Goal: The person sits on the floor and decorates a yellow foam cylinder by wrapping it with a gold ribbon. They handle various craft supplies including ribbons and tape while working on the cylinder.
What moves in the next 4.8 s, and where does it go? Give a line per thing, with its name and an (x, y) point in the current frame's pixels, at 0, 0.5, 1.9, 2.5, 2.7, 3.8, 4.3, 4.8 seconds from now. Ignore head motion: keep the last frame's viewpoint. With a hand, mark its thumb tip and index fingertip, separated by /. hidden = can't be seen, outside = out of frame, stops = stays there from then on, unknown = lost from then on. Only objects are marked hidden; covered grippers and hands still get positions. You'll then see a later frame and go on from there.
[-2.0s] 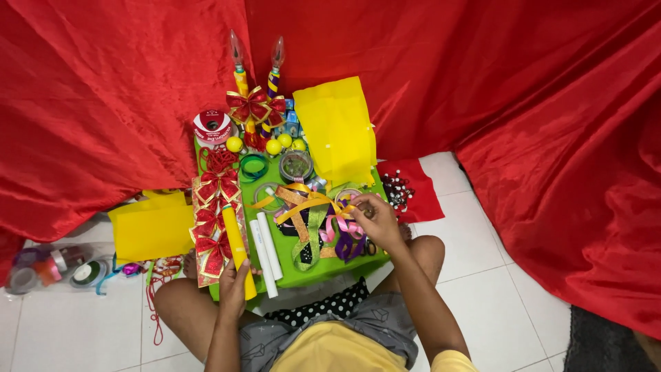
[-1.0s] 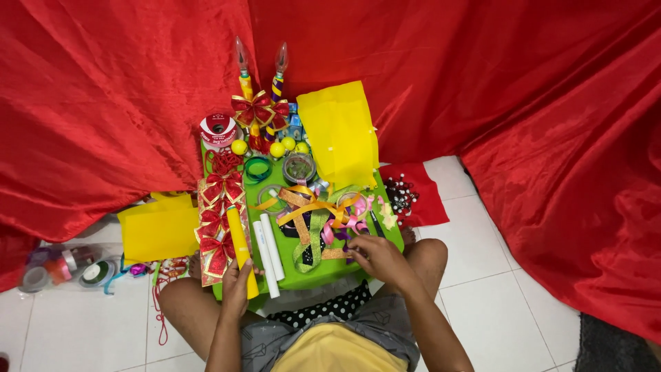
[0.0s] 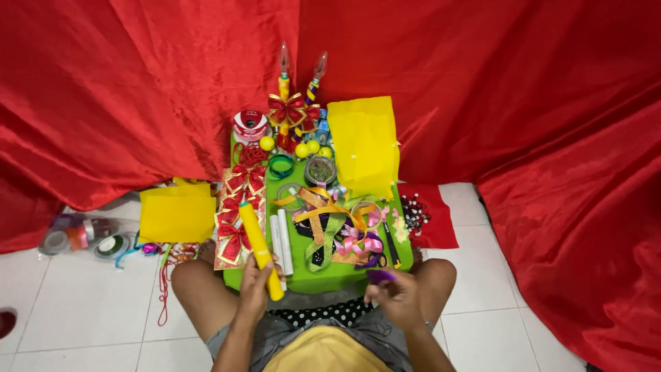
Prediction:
yellow foam cylinder: (260, 251) (297, 272) (296, 277) (291, 276) (287, 270) (264, 246) stops
purple ribbon: (379, 276) (326, 272) (321, 281) (313, 283) (318, 278) (317, 276) (272, 260) (315, 228)
left hand: (271, 263)/(269, 248) (310, 282)/(312, 276) (317, 290)/(311, 279) (316, 286)/(307, 277) (308, 279)/(304, 271) (321, 285)/(323, 281) (209, 245)/(211, 247) (275, 241)/(266, 234)
right hand: (369, 286)/(367, 281) (317, 280)/(322, 278) (328, 286)/(331, 286) (319, 294)/(318, 287) (321, 288)/(324, 294) (319, 290)/(320, 291) (344, 279)/(341, 276) (374, 226)/(378, 218)

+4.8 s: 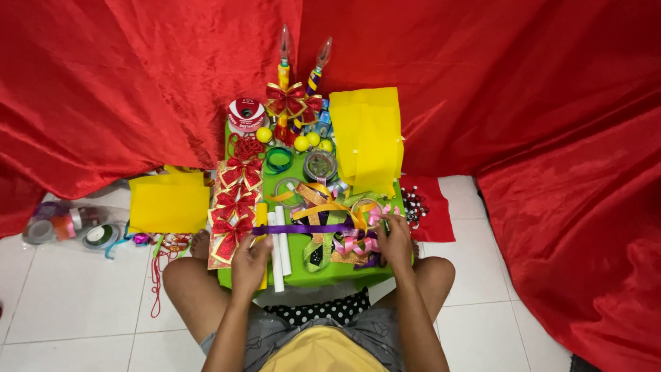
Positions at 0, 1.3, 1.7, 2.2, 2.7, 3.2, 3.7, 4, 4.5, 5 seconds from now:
pale yellow tape roll: (367, 213) (376, 195) (413, 172) (323, 264) (322, 283) (324, 273) stops
left hand: (271, 242)/(262, 234) (326, 272)/(332, 263) (332, 290)/(340, 285) (312, 289)/(300, 260) (302, 287)/(305, 266) (305, 291)/(304, 279) (302, 286)/(300, 279) (303, 289)/(303, 279) (301, 284)/(297, 279) (302, 284)/(300, 274)
right hand: (374, 226)/(379, 218) (378, 212)/(382, 208) (412, 187)/(419, 189) (331, 277)/(334, 272) (335, 295)/(332, 277) (320, 294)/(324, 287) (317, 299)/(318, 291) stops

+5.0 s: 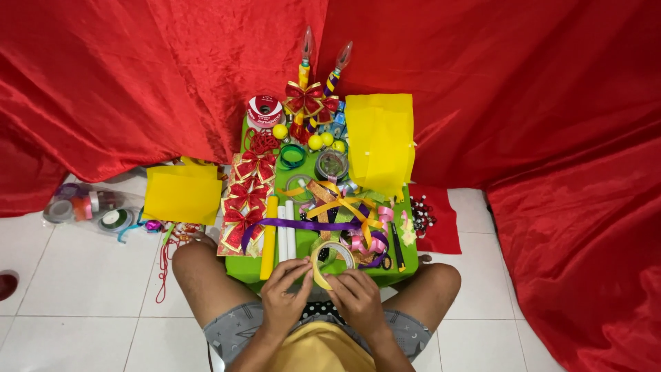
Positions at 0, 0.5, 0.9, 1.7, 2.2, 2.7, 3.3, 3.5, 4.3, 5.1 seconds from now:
pale yellow tape roll: (334, 265) (333, 266) (331, 265) (330, 270) (330, 273) (333, 276) (340, 294) (325, 282) (304, 255) (309, 255)
black and yellow utility knife: (398, 247) (398, 247) (398, 247) (398, 247) (398, 247) (398, 247) (398, 247) (396, 241) (413, 250) (337, 292)
left hand: (311, 273)/(311, 262) (306, 272)/(311, 261) (310, 274)/(309, 267) (308, 277)/(309, 268) (308, 276)/(309, 271) (309, 276)/(311, 271) (334, 310)/(338, 300) (324, 300)/(326, 289) (307, 275)/(305, 268) (305, 279)/(310, 280)
right hand: (326, 287)/(326, 277) (327, 285)/(327, 276) (326, 286)/(325, 277) (328, 291)/(328, 276) (330, 293)/(329, 278) (333, 293)/(333, 276) (368, 290)/(356, 269) (390, 248)/(396, 239) (410, 258)/(412, 246) (346, 295)/(339, 291)

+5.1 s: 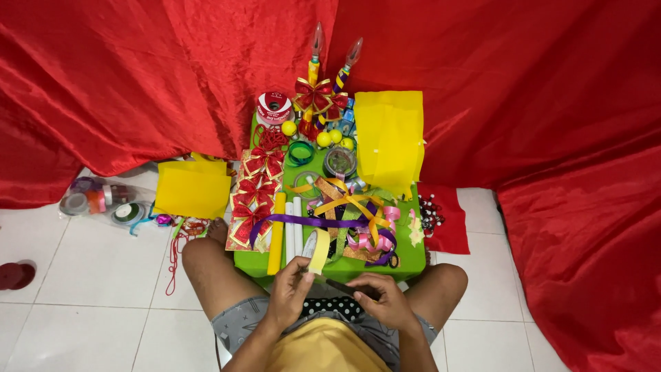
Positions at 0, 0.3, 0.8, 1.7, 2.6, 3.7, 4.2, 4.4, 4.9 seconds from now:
pale yellow tape roll: (316, 251) (315, 252) (315, 253) (313, 251) (312, 259) (406, 236) (416, 231) (414, 232) (410, 233)
black and yellow utility knife: (344, 288) (343, 288) (344, 287) (341, 285) (406, 243) (407, 250) stops
small piece of tape: hidden hidden hidden (307, 272) (310, 278) (312, 276) (314, 275) (314, 273) (327, 286)
left hand: (312, 275)/(317, 276) (316, 274)/(317, 273) (314, 274)/(315, 274) (312, 272)/(316, 270) (312, 280)/(317, 271) (313, 275)/(319, 271) (315, 274)/(321, 270) (314, 272)/(320, 268) (327, 287)/(328, 279)
right hand: (353, 292)/(345, 287) (352, 292)/(345, 287) (353, 290)/(345, 286) (349, 289)/(343, 283) (405, 246)/(414, 240) (415, 241)/(423, 242) (425, 238)/(432, 240) (422, 238)/(431, 240) (418, 243)/(425, 243)

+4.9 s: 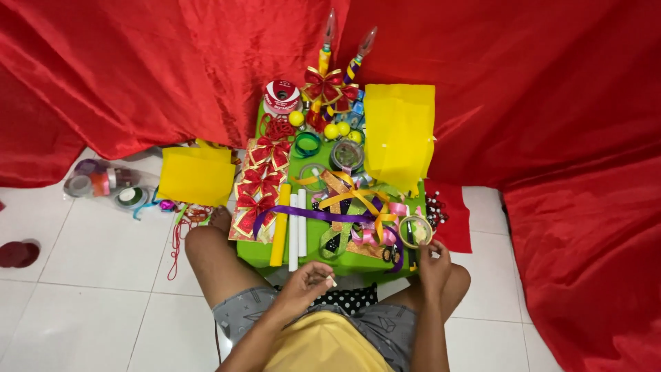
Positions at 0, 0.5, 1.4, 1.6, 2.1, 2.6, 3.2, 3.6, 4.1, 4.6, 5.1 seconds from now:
glittery gold ribbon: (335, 193) (335, 193) (335, 193) (335, 193) (335, 193) (339, 188) (318, 171) (304, 137) (348, 244) (339, 285) (343, 294)
small piece of tape: (330, 281) (340, 277) (350, 272) (377, 266) (401, 258) (405, 241) (397, 231) (390, 232) (391, 249) (369, 292) (367, 298)
left hand: (331, 282)/(332, 274) (339, 278)/(335, 272) (341, 282)/(338, 278) (336, 268)/(336, 267) (342, 229)/(340, 207) (337, 191)/(347, 180) (318, 157)/(320, 153) (306, 134)/(303, 131) (335, 242)/(345, 237) (334, 281)/(350, 280) (338, 292)/(356, 292)
right hand: (424, 242)/(431, 242) (344, 286)/(340, 278) (356, 273)/(353, 276) (380, 270)/(379, 270) (406, 262)/(405, 262) (410, 244)/(408, 244) (400, 233)/(399, 235) (394, 234)/(391, 236) (399, 252)/(394, 249) (380, 291)/(377, 289) (382, 296)/(371, 293)

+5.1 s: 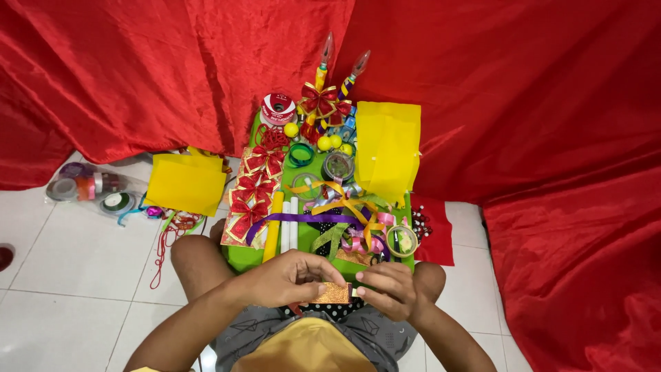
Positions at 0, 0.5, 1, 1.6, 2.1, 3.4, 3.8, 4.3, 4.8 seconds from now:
yellow foam cylinder: (273, 230) (273, 230) (273, 230) (273, 230) (273, 230) (273, 230) (273, 228) (264, 209) (290, 203)
glittery gold ribbon: (332, 293) (335, 296) (334, 295) (330, 290) (333, 253) (350, 246) (353, 249) (354, 249) (332, 250)
left hand: (328, 287)/(345, 287) (332, 289)/(351, 289) (332, 287)/(351, 288) (329, 284)/(348, 284) (327, 259)/(332, 235) (254, 284)/(253, 294) (278, 239)/(264, 227) (265, 220)/(260, 211) (283, 222)/(277, 204)
right hand: (369, 292)/(359, 288) (363, 292)/(355, 288) (359, 293)/(352, 286) (349, 287)/(346, 287) (361, 263)/(366, 242) (365, 242)/(367, 247) (373, 243)/(377, 243) (371, 243)/(376, 246) (340, 251)/(335, 245)

